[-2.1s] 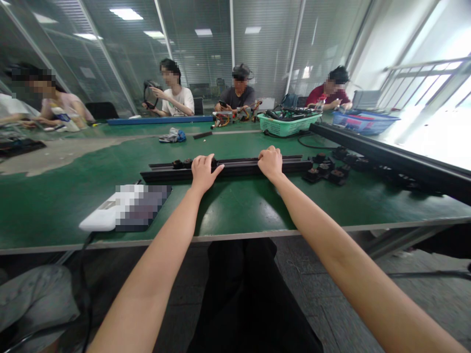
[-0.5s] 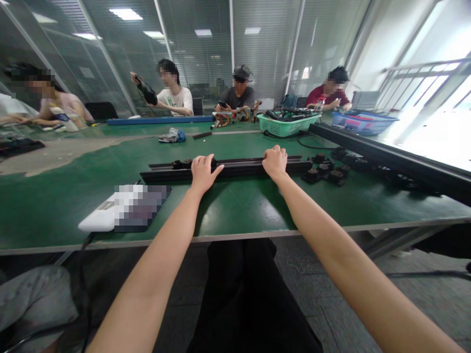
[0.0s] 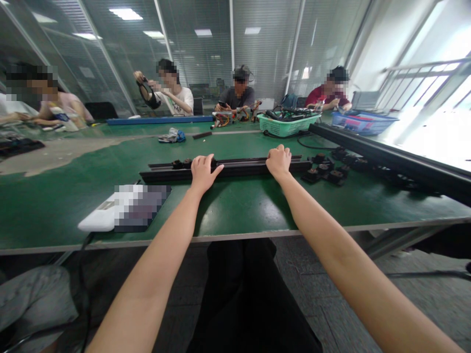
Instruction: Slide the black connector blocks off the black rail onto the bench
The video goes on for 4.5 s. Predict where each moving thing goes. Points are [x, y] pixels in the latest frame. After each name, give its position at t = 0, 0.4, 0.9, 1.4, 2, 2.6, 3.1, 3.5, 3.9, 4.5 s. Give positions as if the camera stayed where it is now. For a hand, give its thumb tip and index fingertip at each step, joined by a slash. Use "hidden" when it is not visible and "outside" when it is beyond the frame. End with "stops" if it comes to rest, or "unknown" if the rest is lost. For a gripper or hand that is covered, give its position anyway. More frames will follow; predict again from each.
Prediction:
right hand: [270, 158]/[268, 158] [274, 157]/[271, 157] [276, 157]/[273, 157] [278, 156]/[276, 156] [282, 156]/[280, 152] [285, 156]/[280, 155] [287, 156]/[283, 155] [290, 155]/[285, 156] [292, 155]/[286, 155] [294, 155]/[294, 153]

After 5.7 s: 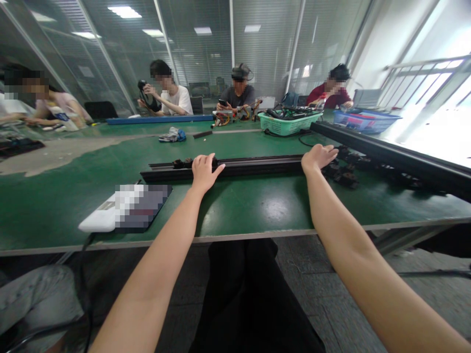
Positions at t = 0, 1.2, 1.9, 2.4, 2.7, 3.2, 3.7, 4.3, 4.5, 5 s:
left hand: [222, 165]/[215, 156] [219, 166]/[211, 154] [213, 168]/[212, 156] [213, 169]/[213, 156] [215, 172]/[214, 156] stops
right hand: [311, 146]/[312, 149] [227, 171]/[216, 163] [212, 160]/[208, 161] [212, 160]/[211, 162] [211, 161]/[211, 161] [212, 161]/[213, 161] [215, 161]/[216, 162] [215, 161]/[216, 162] [216, 161]/[217, 162] [220, 160]/[220, 161]

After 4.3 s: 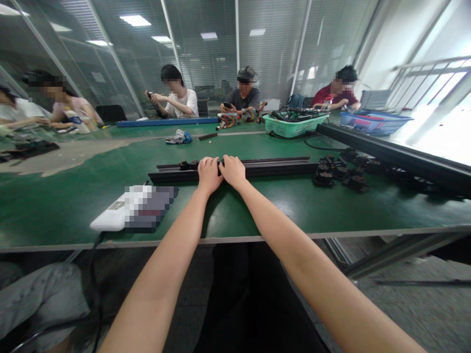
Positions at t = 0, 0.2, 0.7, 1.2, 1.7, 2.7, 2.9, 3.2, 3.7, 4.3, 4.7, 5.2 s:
black connector block: [222, 164] [222, 163] [224, 163] [224, 163] [228, 162] [230, 162] [230, 162] [231, 162] [233, 162] hidden hidden hidden
right hand: [221, 162]/[222, 164] [223, 162]/[223, 164] [226, 162]/[226, 163] [227, 162]/[227, 162] [231, 162]/[227, 160] [232, 162]/[228, 163] [233, 161]/[229, 163] [234, 161]/[230, 163] [236, 160]/[232, 159] [240, 160]/[238, 158] [242, 162]/[240, 158] [246, 159]/[241, 158]

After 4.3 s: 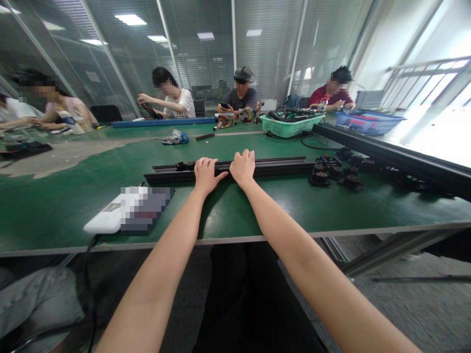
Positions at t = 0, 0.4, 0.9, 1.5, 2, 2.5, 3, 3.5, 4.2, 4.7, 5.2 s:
black connector block: hidden hidden hidden [247, 160] [250, 160] [252, 160] [254, 158] [257, 158] [259, 158] stops
right hand: [236, 161]/[235, 159] [238, 162]/[236, 158] [243, 160]/[237, 158] [244, 162]/[241, 156] [249, 161]/[245, 159] [251, 160]/[247, 160] [255, 160]/[251, 159] [259, 160]/[253, 158] [262, 163]/[256, 160] [264, 162]/[259, 160] [265, 161]/[262, 159]

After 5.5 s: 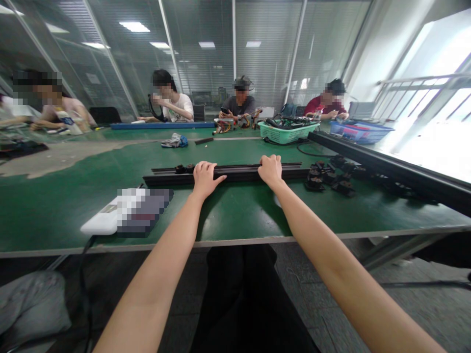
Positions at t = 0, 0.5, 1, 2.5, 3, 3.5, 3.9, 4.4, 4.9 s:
right hand: [265, 166]/[261, 164] [268, 166]/[265, 164] [270, 166]/[267, 164] [279, 164]/[277, 163] [282, 164]/[280, 163] [285, 163]/[282, 164] [288, 162]/[286, 161] [291, 161]/[293, 157] [296, 162]/[300, 158]

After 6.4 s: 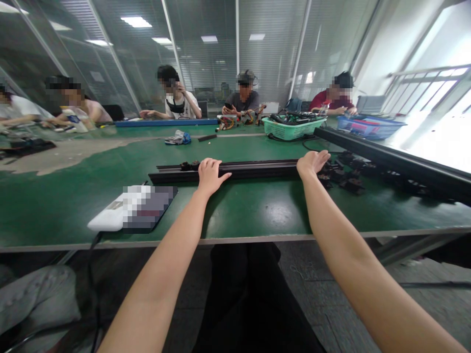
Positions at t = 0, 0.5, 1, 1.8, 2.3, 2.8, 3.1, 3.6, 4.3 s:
black connector block: [195, 166] [195, 166] hidden hidden hidden [206, 166] [206, 166] [208, 168] [214, 168]
left hand: [229, 173]/[223, 163] [227, 172]/[222, 163] [215, 162]/[217, 161] [201, 163]/[194, 163] [200, 163]/[196, 164] [199, 165]/[198, 165] [199, 165]/[198, 165] [199, 165]/[197, 163] [206, 166]/[205, 163]
right hand: [302, 153]/[310, 156] [306, 157]/[317, 155] [252, 158]/[249, 154] [233, 176]/[226, 170] [225, 177]/[218, 168] [208, 167]/[202, 165] [206, 165]/[205, 167] [210, 166]/[207, 166] [215, 165]/[211, 164]

